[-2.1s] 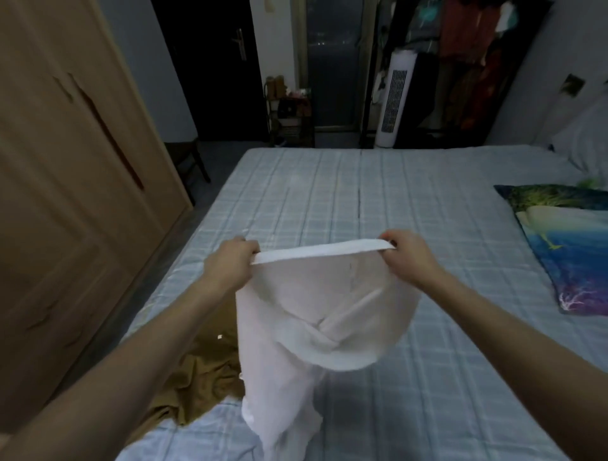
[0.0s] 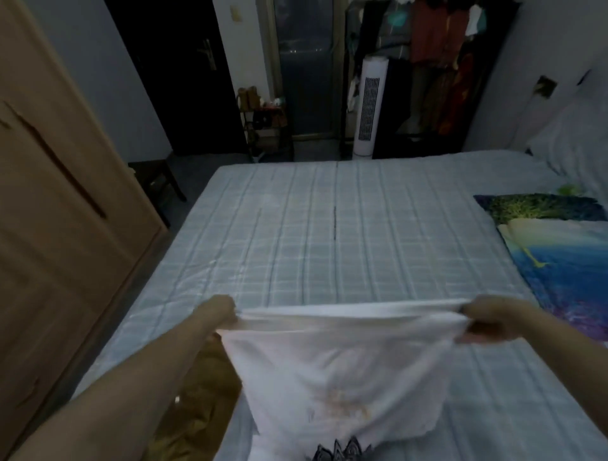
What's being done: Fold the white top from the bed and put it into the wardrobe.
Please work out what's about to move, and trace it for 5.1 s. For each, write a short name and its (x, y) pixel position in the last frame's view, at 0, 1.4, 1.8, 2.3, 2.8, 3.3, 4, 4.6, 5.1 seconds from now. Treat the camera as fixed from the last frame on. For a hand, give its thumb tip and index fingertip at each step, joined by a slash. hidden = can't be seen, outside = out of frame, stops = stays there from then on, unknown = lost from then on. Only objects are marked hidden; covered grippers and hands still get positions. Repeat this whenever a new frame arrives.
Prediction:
white long-sleeved top: (340, 385) (344, 350) (338, 363) (335, 433) (339, 403) (333, 368) (337, 359) (356, 341) (408, 369)
left hand: (233, 318)/(231, 313) (247, 446)/(266, 406) outside/(259, 425) outside (286, 342)/(292, 337) (272, 292)/(268, 295) (399, 340)/(395, 323) stops
right hand: (459, 319)/(459, 333) (438, 457)/(433, 445) outside/(440, 460) outside (396, 403)/(388, 384) (365, 323)/(367, 306) (436, 316)/(434, 308) (492, 318)/(476, 320) (548, 346)/(551, 346)

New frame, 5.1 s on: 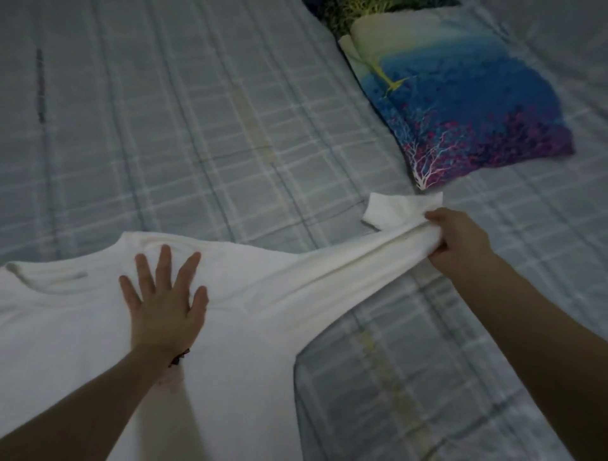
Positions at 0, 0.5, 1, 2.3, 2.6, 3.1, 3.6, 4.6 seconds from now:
white long-sleeved top: (219, 347) (222, 344) (220, 347) (59, 451) (62, 453) (77, 443) (66, 436) (7, 415)
left hand: (199, 289)/(191, 258) (199, 289)/(190, 258) (199, 289)/(191, 258) outside outside outside outside outside
right hand: (422, 214)/(425, 212) (456, 224)/(450, 228) (510, 225)/(510, 224) (199, 360)/(229, 322) (217, 350)/(243, 307) (265, 307)/(275, 289) (168, 329)/(194, 287) outside

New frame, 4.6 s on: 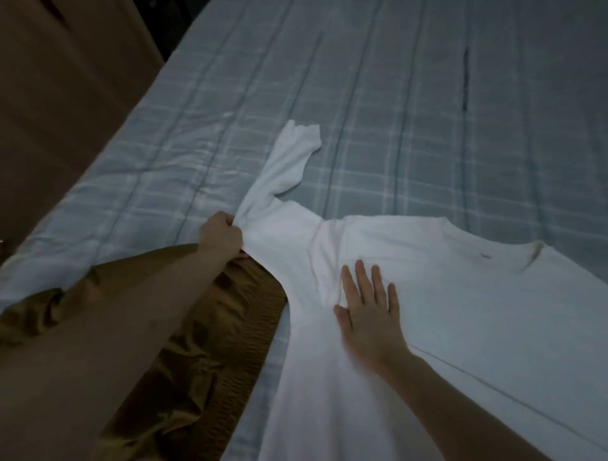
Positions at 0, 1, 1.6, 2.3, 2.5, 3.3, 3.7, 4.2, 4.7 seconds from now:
white long-sleeved top: (451, 342) (408, 367) (476, 407) (483, 426) (480, 420) (476, 402) (472, 388) (466, 380) (493, 400)
left hand: (228, 226)/(234, 222) (291, 152)/(264, 99) (432, 352)/(436, 321) (364, 241)/(367, 238) (365, 232)/(360, 229) (372, 356)/(376, 283) (397, 284)/(391, 244) (375, 240)/(372, 214) (354, 271)/(377, 269)
right hand: (342, 304)/(348, 265) (338, 263)/(345, 261) outside outside outside outside (582, 349)/(591, 313) outside outside

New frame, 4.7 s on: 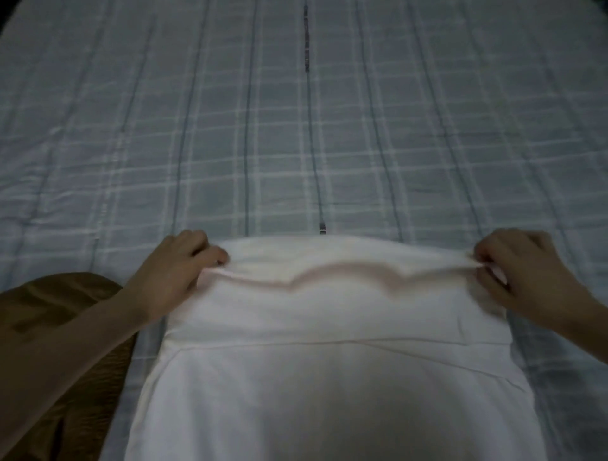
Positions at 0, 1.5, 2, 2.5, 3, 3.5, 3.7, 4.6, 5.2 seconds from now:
white long-sleeved top: (337, 352) outside outside outside outside outside outside outside outside
left hand: (194, 266)/(222, 257) (168, 352)/(180, 336) outside (244, 444)/(251, 391) (190, 429)/(205, 369) (187, 414)/(202, 370) outside/(177, 415) outside outside
right hand: (483, 272)/(483, 263) (537, 394)/(531, 364) outside (436, 438)/(440, 381) (478, 433)/(468, 367) (493, 439)/(475, 384) outside/(515, 454) outside outside

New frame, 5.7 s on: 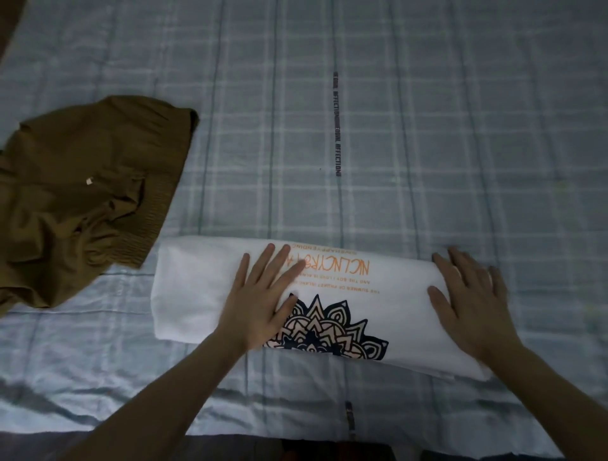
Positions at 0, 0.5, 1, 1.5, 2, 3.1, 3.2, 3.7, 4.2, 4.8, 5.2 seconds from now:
white long-sleeved top: (328, 304) (335, 308) (323, 312) (195, 290) (205, 285) (241, 291) (244, 290) (235, 312) (94, 310) hidden hidden
left hand: (292, 295)/(297, 263) (312, 301)/(312, 264) (310, 302)/(301, 255) (199, 288)/(215, 280) (172, 304)/(158, 295) (215, 277)/(209, 242) (210, 276)/(212, 245) (196, 307)/(213, 261) outside/(19, 264) unknown
right hand: (434, 289)/(439, 262) (419, 297)/(419, 276) (343, 300)/(302, 251) (149, 233)/(180, 244) (209, 296)/(231, 291) (270, 277)/(289, 238) (271, 280)/(282, 239) (271, 304)/(277, 266) (189, 276)/(168, 197) unknown

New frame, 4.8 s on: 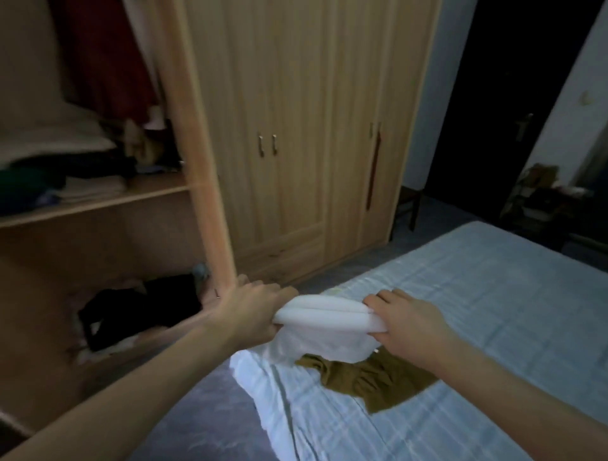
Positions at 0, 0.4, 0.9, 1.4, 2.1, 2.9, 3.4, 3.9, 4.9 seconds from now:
white long-sleeved top: (325, 325) (142, 298) (49, 280) (59, 215) (44, 181) (80, 144) (87, 164) (88, 174) (87, 175)
left hand: (277, 320)/(297, 295) (75, 343)/(105, 292) outside/(8, 279) outside/(28, 218) (4, 198)/(24, 180) (63, 162)/(69, 150) (83, 179)/(86, 175) (95, 172)/(90, 168) (94, 173)/(91, 170)
right hand: (365, 321)/(359, 299) (225, 309)/(201, 279) (135, 282)/(104, 252) (125, 220)/(99, 205) (97, 187)/(79, 176) (114, 155)/(106, 148) (112, 166)/(111, 171) (95, 172)/(103, 167) (98, 174)/(109, 168)

